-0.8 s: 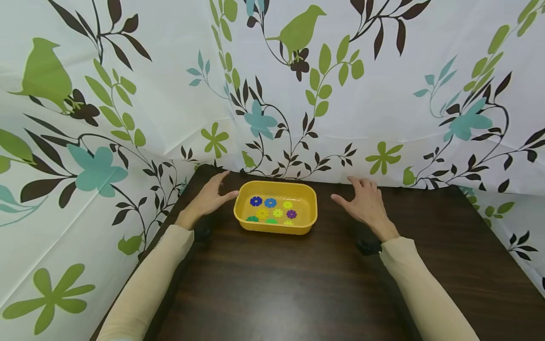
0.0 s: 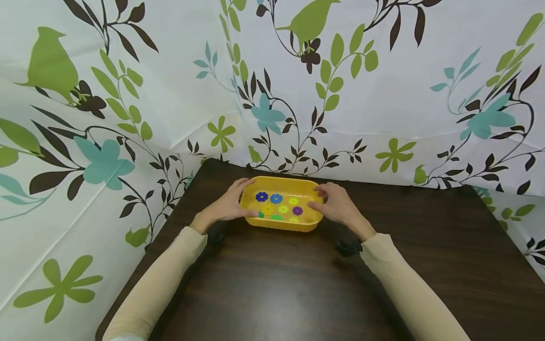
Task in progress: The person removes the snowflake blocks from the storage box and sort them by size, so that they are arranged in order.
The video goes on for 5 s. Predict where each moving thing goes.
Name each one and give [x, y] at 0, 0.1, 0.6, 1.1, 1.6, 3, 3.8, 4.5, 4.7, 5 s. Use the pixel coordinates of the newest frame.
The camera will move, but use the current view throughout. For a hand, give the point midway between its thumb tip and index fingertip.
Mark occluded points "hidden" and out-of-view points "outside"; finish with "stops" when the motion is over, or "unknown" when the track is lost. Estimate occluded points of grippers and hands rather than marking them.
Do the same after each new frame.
yellow snowflake block: [268, 209] [268, 209] [268, 209] [268, 209] [265, 207] [267, 207] [270, 206] [290, 199] [299, 198] [316, 201]
right hand: [310, 199] [302, 200] [274, 207] [263, 211] [265, 215] [264, 212] [265, 211] [287, 203] [298, 202] [315, 204]

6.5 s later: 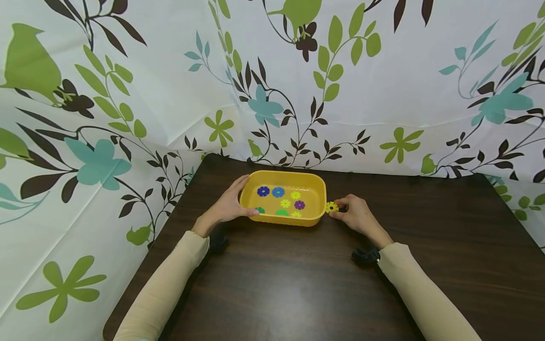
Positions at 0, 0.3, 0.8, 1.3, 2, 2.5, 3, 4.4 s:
right hand: [332, 210] [332, 210] [336, 205] [330, 192] [294, 192] [278, 197] [274, 199] [272, 203]

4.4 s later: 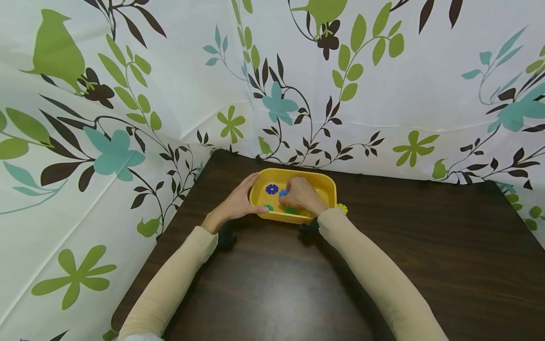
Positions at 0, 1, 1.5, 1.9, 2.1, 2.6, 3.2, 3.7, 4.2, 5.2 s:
light blue snowflake block: [284, 193] [306, 190] [325, 193] [340, 195] [348, 197] [357, 202] [358, 209] stops
right hand: [281, 202] [303, 192] [322, 195] [338, 199] [347, 200] [357, 205] [357, 211] [356, 211] [357, 207] [312, 196]

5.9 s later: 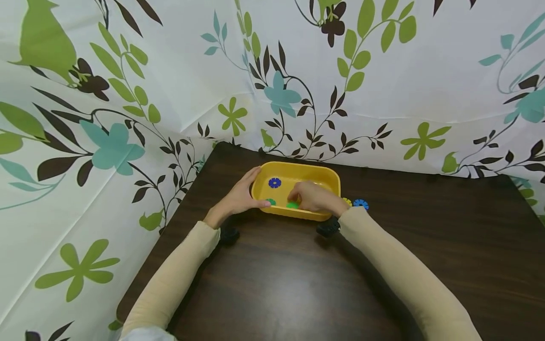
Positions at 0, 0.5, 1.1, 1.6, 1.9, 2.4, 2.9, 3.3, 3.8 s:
light green snowflake block: [292, 205] [292, 203] [295, 205] [299, 202] [301, 198] [312, 192] [329, 189] [351, 191] [373, 199]
right hand: [291, 207] [293, 207] [293, 210] [296, 205] [299, 202] [309, 195] [328, 191] [350, 194] [373, 201]

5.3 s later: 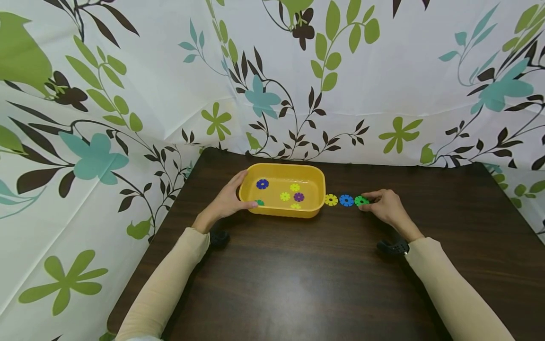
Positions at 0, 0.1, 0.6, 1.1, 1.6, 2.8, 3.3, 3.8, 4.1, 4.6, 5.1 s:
dark green snowflake block: [260, 203] [260, 203] [260, 203] [260, 203] [260, 203] [260, 203] [260, 202] [262, 201] [262, 202] [265, 200] [278, 189]
right hand: [362, 202] [362, 202] [362, 195] [335, 184] [287, 191] [256, 204] [255, 205] [258, 205] [259, 206] [263, 203] [275, 192]

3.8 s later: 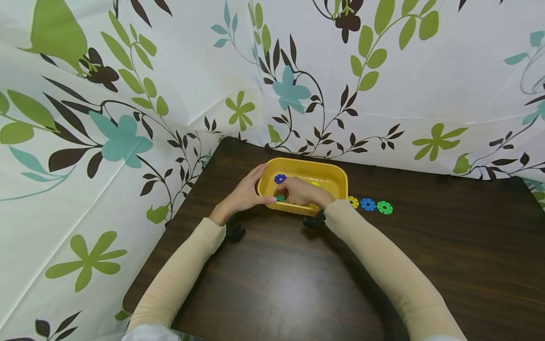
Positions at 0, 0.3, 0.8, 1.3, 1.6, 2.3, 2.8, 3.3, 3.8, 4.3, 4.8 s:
dark green snowflake block: [280, 198] [281, 199] [284, 197] [298, 187] [311, 182] [351, 185] [375, 190] [399, 204] [405, 209] stops
right hand: [276, 202] [278, 203] [282, 200] [295, 190] [308, 186] [351, 188] [376, 193] [401, 206] [406, 212] [405, 212] [407, 206]

